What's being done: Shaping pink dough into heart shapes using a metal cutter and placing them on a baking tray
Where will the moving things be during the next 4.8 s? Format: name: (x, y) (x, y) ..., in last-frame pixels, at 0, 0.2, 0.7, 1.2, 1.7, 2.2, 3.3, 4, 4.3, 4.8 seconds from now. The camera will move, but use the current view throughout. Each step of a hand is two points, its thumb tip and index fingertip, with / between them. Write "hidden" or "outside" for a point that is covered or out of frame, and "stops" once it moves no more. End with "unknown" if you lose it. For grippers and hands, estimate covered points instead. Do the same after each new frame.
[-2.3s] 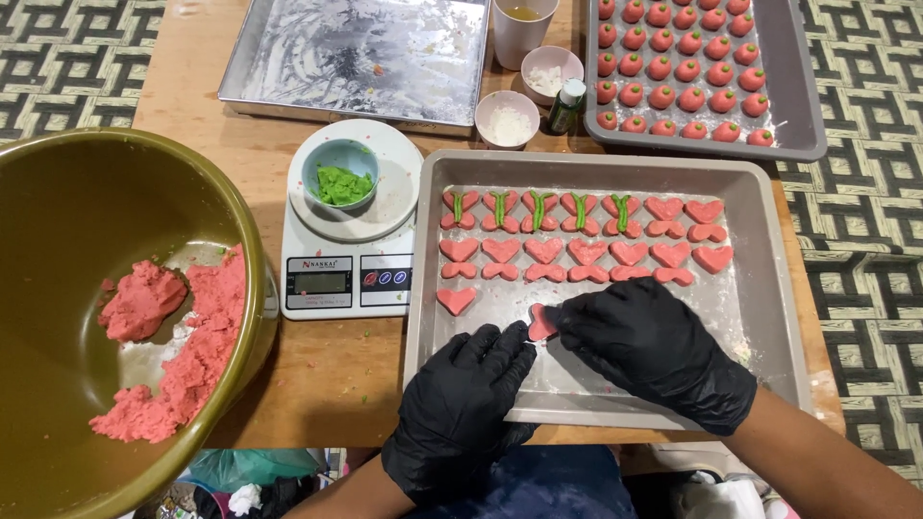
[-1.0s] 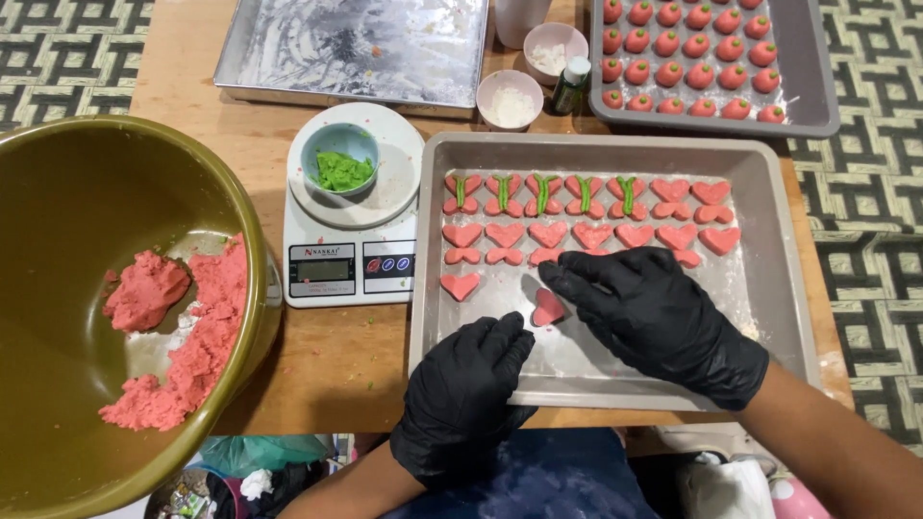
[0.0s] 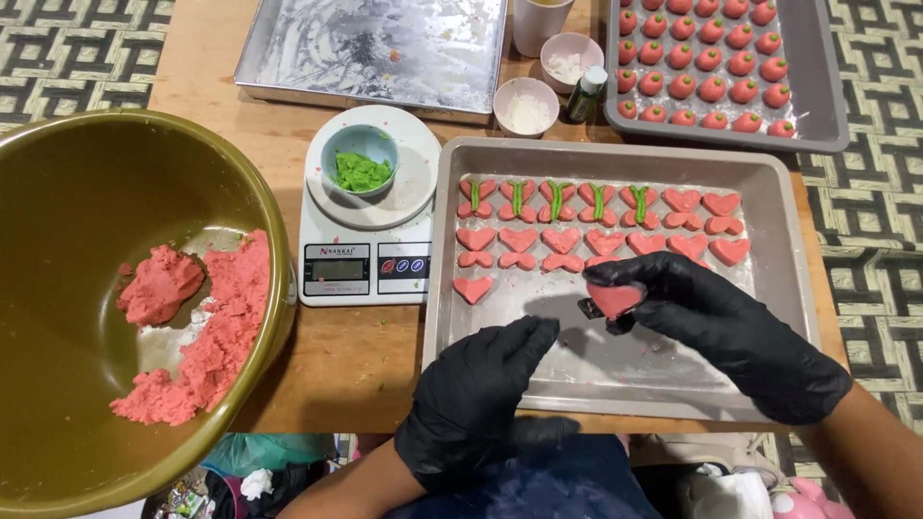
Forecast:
pink dough heart: (614, 298) (586, 303) (562, 332) (562, 332) (567, 336) (574, 327) (559, 345) (565, 337) (563, 337) (563, 348)
metal heart-shaped cutter: (614, 303) (586, 307) (561, 336) (560, 337) hidden hidden (558, 349) (563, 342) (562, 343) (561, 352)
left hand: (576, 429)/(553, 321) (571, 385)/(541, 282) (570, 344)/(561, 310) (568, 347)/(564, 308) (574, 345)/(577, 313) (565, 349)/(570, 306) (570, 340)/(574, 317) (578, 341)/(577, 318) (580, 336)/(580, 321) (571, 346)/(578, 317)
right hand: (637, 310)/(603, 278) (609, 313)/(578, 286) (572, 326)/(541, 277) (548, 340)/(525, 288) (550, 338)/(521, 284) (546, 344)/(524, 283) (563, 319)/(523, 281) (552, 348)/(517, 285) (551, 339)/(516, 283) (566, 316)/(525, 281)

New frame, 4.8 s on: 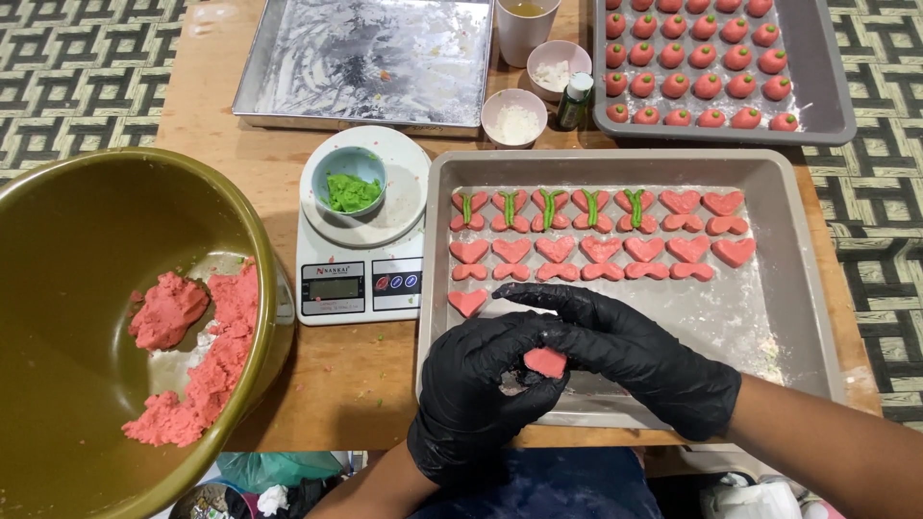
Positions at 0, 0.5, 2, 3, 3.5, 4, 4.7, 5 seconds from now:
pink dough heart: (545, 362) (547, 358) (521, 356) (537, 369) (540, 370) (555, 360) (548, 363) (546, 363)
metal heart-shaped cutter: (544, 366) (545, 362) (518, 360) (528, 370) (537, 372) (540, 369) stops
left hand: (554, 360)/(557, 330) (556, 362)/(549, 326) (549, 371)/(522, 316) (556, 378)/(532, 342) (563, 378)/(533, 348) (557, 372)/(556, 337) (558, 364)/(547, 331) (561, 373)/(550, 330)
right hand: (546, 329)/(508, 294) (549, 321)/(505, 293) (577, 351)/(539, 335) (589, 340)/(547, 318) (556, 374)/(543, 380) (530, 384)/(510, 379) (535, 394)/(505, 387) (534, 362)/(521, 370)

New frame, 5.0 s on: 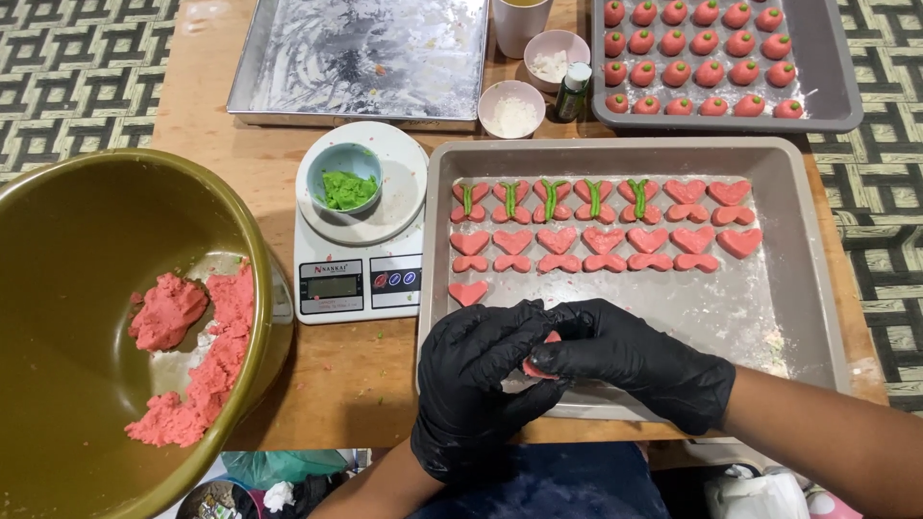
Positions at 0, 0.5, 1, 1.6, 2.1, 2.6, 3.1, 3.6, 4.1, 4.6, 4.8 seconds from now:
pink dough heart: (544, 358) (503, 378) (491, 388) (490, 392) (492, 390) (493, 389) (482, 392) (519, 318) (522, 325) stops
metal heart-shaped cutter: (541, 362) (500, 382) (487, 391) (486, 396) (486, 395) (490, 392) (479, 395) (518, 321) (521, 328) stops
left hand: (559, 367)/(547, 324) (530, 400)/(515, 342) (505, 390)/(491, 349) (506, 392)/(492, 352) (509, 390)/(493, 350) (509, 390)/(497, 351) (506, 402)/(492, 351) (528, 351)/(523, 289) (540, 342)/(534, 290) (541, 351)/(537, 296) (539, 352)/(535, 300)
right hand: (532, 356)/(518, 365) (579, 351)/(536, 325) (745, 315)/(763, 263) (743, 318)/(754, 267) (744, 316)/(752, 268) (749, 317)/(758, 271) (746, 319)/(753, 270) (570, 285)/(528, 289) (558, 297)/(500, 301) (558, 305)/(504, 300) (556, 307)/(499, 299)

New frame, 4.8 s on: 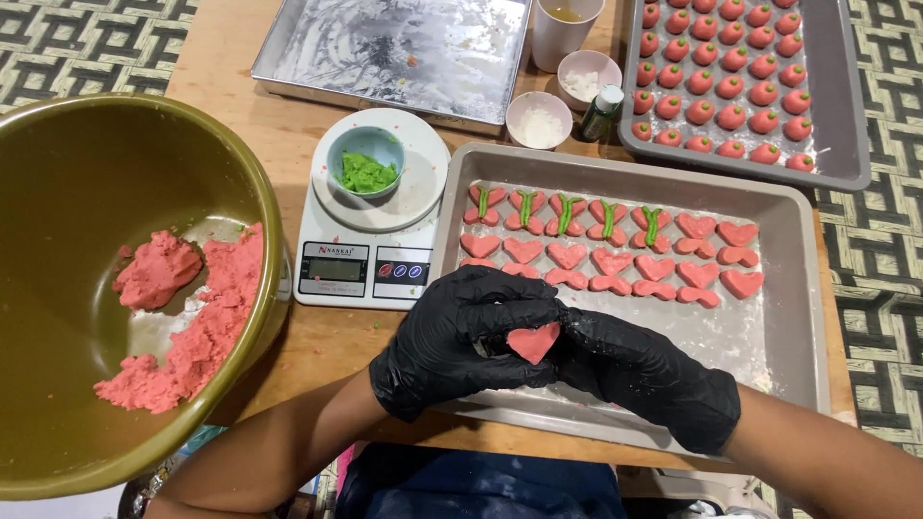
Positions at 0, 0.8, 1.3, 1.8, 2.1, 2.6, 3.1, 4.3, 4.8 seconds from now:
left hand: (549, 365)/(555, 312) (522, 398)/(546, 286) (544, 384)/(551, 306) (542, 367)/(546, 309) (538, 372)/(535, 280) (533, 367)/(531, 276) (529, 399)/(531, 291) (539, 357)/(529, 305) (541, 363)/(532, 315)
right hand: (574, 322)/(514, 306) (555, 319)/(524, 309) (564, 321)/(529, 312) (558, 331)/(502, 306) (574, 314)/(543, 299) (581, 307)/(549, 305) (588, 311)/(554, 311) (588, 327)/(561, 278) (587, 331)/(545, 300)

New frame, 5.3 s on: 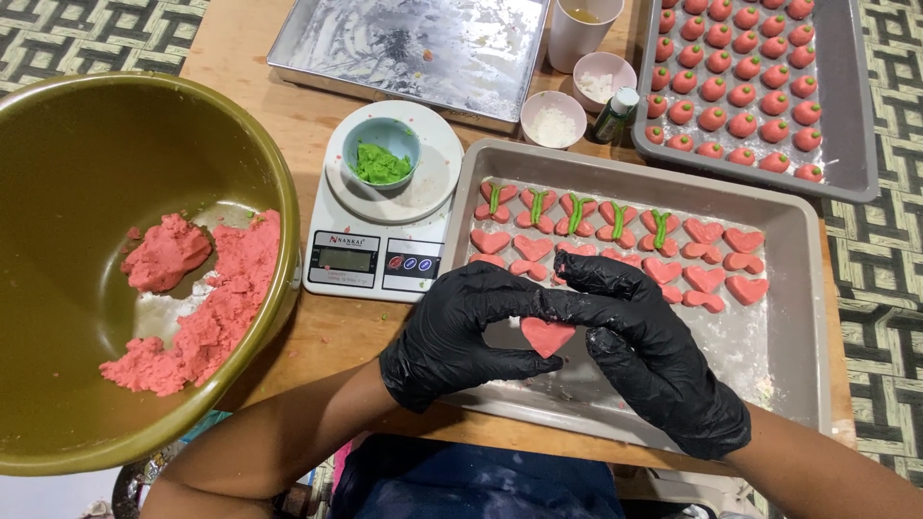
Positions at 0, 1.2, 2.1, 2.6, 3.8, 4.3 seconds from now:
metal heart-shaped cutter: (545, 339) (534, 328) (537, 344) (540, 340) (534, 325) (510, 307)
left hand: (559, 356)/(566, 306) (548, 347)/(547, 304) (551, 364)/(548, 322) (551, 347)/(545, 308) (518, 295)/(541, 286) (511, 311)/(512, 279)
right hand: (597, 339)/(557, 301) (595, 329)/(543, 332) (579, 346)/(529, 341) (582, 330)/(532, 312) (565, 299)/(550, 342) (539, 347)/(505, 334)

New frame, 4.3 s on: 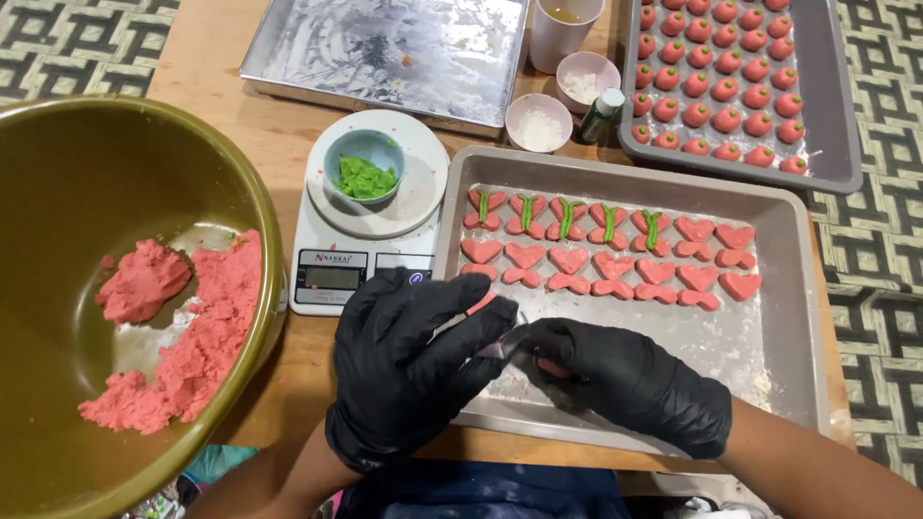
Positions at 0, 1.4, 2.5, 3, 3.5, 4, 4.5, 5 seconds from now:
pink dough heart: (552, 366) (563, 368) (579, 337) (579, 337) (579, 337) (579, 337) (579, 337) (569, 340)
metal heart-shaped cutter: (505, 334) (494, 333) (497, 338) (518, 348) (756, 391) (651, 385) (651, 385) hidden
left hand: (506, 338)/(506, 307) (515, 348)/(506, 308) (521, 354)/(510, 311) (530, 374)/(517, 327) (468, 422)/(469, 386) (438, 440)/(463, 412) (473, 460)/(486, 431) (403, 427)/(409, 402)
right hand: (536, 366)/(501, 354) (548, 377)/(515, 345) (594, 305)/(565, 282) (545, 363)/(526, 340) (734, 414)/(747, 403) (681, 416)/(685, 396) (675, 405)/(654, 378) (571, 373)/(595, 355)

